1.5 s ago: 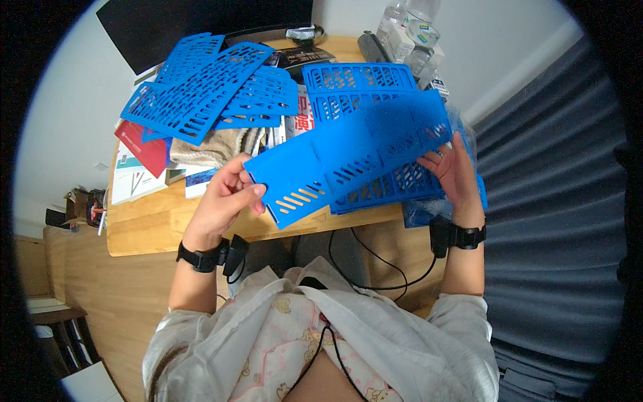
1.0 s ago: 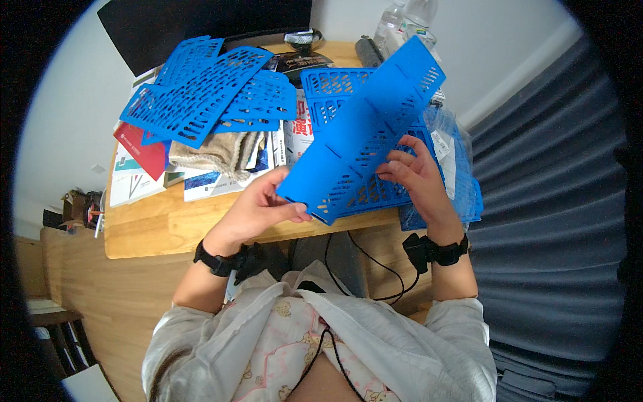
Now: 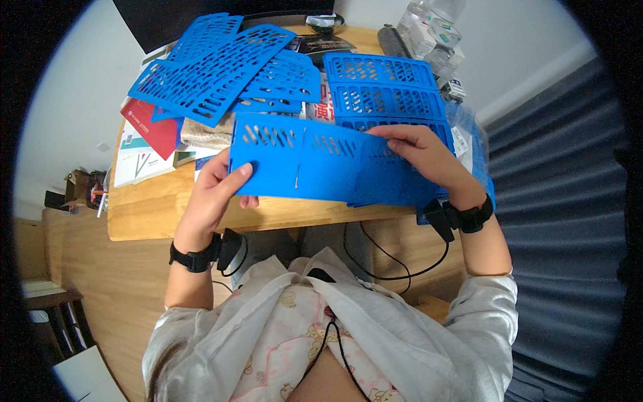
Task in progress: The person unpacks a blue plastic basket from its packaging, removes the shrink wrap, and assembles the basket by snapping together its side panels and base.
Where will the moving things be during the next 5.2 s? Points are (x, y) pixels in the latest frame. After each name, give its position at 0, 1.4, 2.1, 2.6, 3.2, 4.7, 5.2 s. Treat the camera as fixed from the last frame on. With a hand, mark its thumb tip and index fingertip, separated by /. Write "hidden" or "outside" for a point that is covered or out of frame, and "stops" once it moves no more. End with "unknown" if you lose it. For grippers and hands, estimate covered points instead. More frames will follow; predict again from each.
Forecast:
narrow blue plastic panel: (347, 166) (339, 190) (363, 186) (403, 157) (408, 148) (416, 152) (416, 152)
blue open-grid panel: (387, 111) (394, 117) (489, 82) (527, 73) (474, 75) (412, 95) (378, 126)
left hand: (246, 165)/(257, 158) (226, 178)/(237, 166) (242, 173)/(255, 162) (339, 160)/(343, 152) (340, 174)/(328, 146) (310, 192)/(321, 171) (286, 190)/(298, 174)
right hand: (388, 144)/(371, 131) (440, 101)/(445, 106) (567, 93)/(560, 89) (597, 128)/(593, 125) (551, 118)/(546, 113) (493, 111)/(489, 102) (454, 121)/(451, 112)

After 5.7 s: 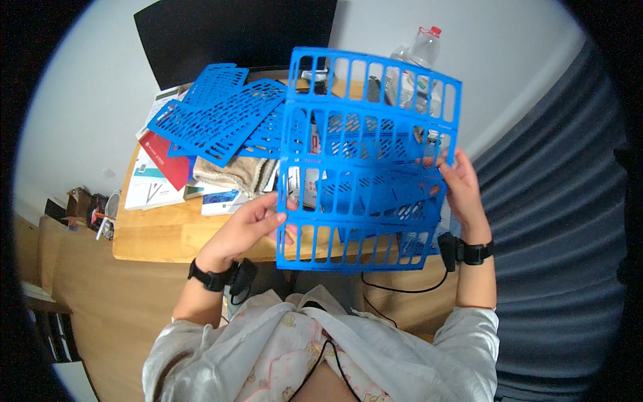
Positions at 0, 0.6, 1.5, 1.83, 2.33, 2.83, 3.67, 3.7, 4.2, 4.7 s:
narrow blue plastic panel: (382, 191) (382, 191) (382, 191) (382, 191) (382, 191) (382, 191) (381, 193) (382, 192) (392, 182) (388, 176)
blue open-grid panel: (367, 164) (438, 98) (319, 117) (316, 127) (308, 123) (288, 120) (282, 141) (283, 140) (274, 132) (268, 129)
left hand: (283, 217)/(294, 208) (370, 187)/(373, 129) (253, 88)/(290, 85) (251, 92)/(277, 83) (235, 94)/(263, 81) (246, 121)/(252, 94) (258, 129)/(256, 96) (257, 128)/(256, 96) (230, 129)/(241, 88) (251, 142)/(241, 105)
right hand: (441, 165)/(441, 155) (460, 145)/(480, 135) (320, 240)/(308, 224) (352, 232)/(349, 222) (347, 244)/(344, 236) (361, 231)/(358, 216) (374, 214)/(356, 172) (375, 214)/(356, 173) (377, 214)/(367, 168) (374, 216)/(361, 172)

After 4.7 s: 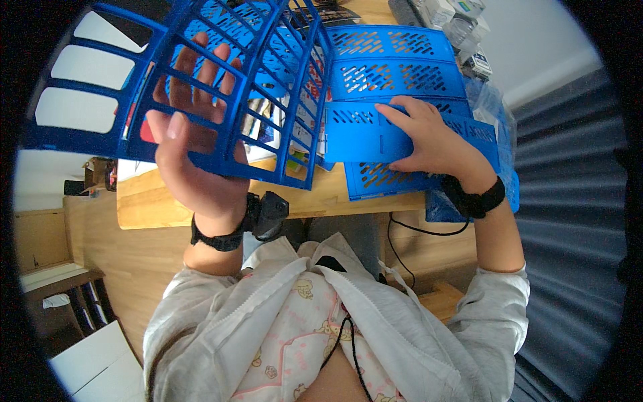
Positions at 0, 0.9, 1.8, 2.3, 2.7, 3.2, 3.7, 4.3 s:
narrow blue plastic panel: (410, 136) (415, 134) (410, 134) (421, 176) stops
blue open-grid panel: (206, 75) (209, 76) (182, 72) (182, 67) (191, 61) (175, 81) (200, 67) (197, 73)
large blue panel with diagonal slots: (397, 95) (397, 95) (397, 95) (400, 97) (407, 86) (408, 79) (426, 60) (454, 36)
left hand: (164, 114)/(171, 53) (130, 140)/(149, 71) (131, 177)/(128, 86) (167, 165)/(161, 59) (199, 153)/(185, 57) (181, 163)/(156, 64) (228, 129)/(193, 48) (210, 136)/(185, 51)
right hand: (397, 165)/(382, 107) (391, 159)/(381, 102) (391, 163)/(376, 110) (446, 85)/(456, 67) (457, 69)/(462, 56) (460, 61)/(464, 47) (484, 53)/(494, 41) (519, 48)/(530, 42)

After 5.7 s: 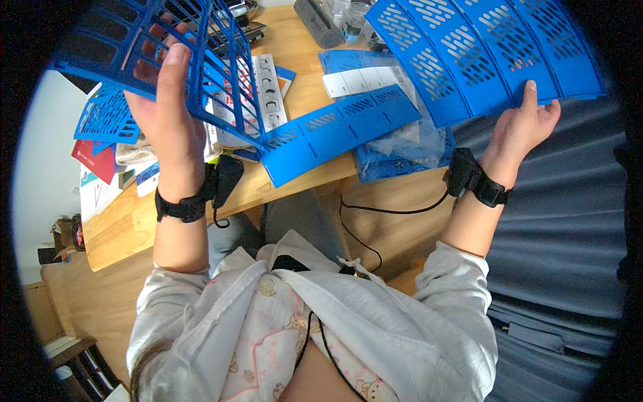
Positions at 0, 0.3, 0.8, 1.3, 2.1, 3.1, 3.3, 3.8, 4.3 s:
blue open-grid panel: (181, 55) (174, 60) (190, 59) (205, 77) (187, 78) stops
large blue panel with diagonal slots: (487, 45) (498, 51) (462, 40) (439, 25) (472, 40) (381, 26) (380, 42) (385, 36) (383, 29)
left hand: (177, 47)/(155, 27) (161, 54)/(147, 37) (188, 65)/(162, 50) (186, 120)/(177, 113) (302, 111)/(325, 103) (260, 78)/(262, 79) (257, 81)/(258, 82) (252, 84)/(255, 84) (239, 93)/(237, 80)
right hand: (530, 81)/(548, 88) (540, 87)/(558, 95) (509, 70)/(521, 66) (472, 90)/(480, 78) (482, 104)/(480, 88) (500, 113)/(504, 107) (481, 94)/(477, 78) (458, 99)/(467, 84) (452, 106)/(460, 92)

